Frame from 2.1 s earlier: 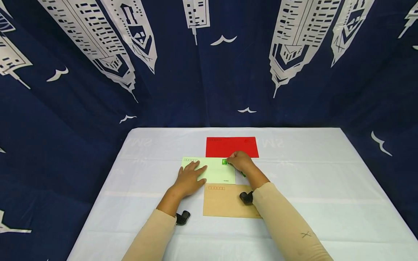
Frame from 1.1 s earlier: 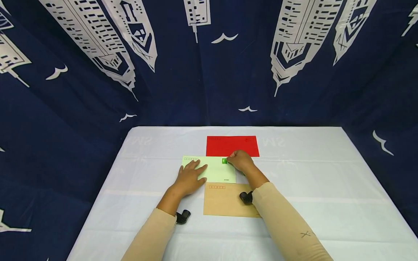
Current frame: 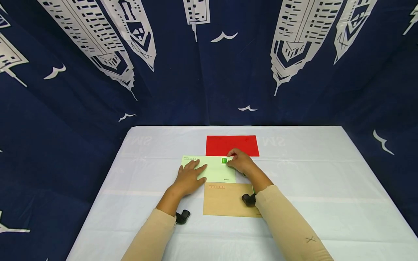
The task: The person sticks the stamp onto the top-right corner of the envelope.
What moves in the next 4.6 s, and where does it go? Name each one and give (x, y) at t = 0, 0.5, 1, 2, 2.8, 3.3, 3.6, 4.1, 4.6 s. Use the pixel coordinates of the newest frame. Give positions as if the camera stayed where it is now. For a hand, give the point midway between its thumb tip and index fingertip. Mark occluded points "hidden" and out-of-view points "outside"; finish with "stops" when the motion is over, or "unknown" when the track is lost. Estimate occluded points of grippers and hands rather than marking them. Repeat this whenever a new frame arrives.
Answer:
right hand: (232, 160) (232, 160) (232, 160) (235, 156) (237, 155) (244, 157) (248, 159) (252, 165) (252, 169)

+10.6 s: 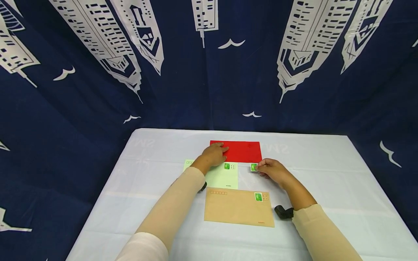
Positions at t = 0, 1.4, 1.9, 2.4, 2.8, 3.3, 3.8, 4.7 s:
green postage stamp: (254, 167) (254, 151) (254, 147) (255, 146) (255, 145) (255, 144) (253, 145) (252, 142)
right hand: (260, 168) (262, 152) (262, 149) (262, 147) (262, 146) stops

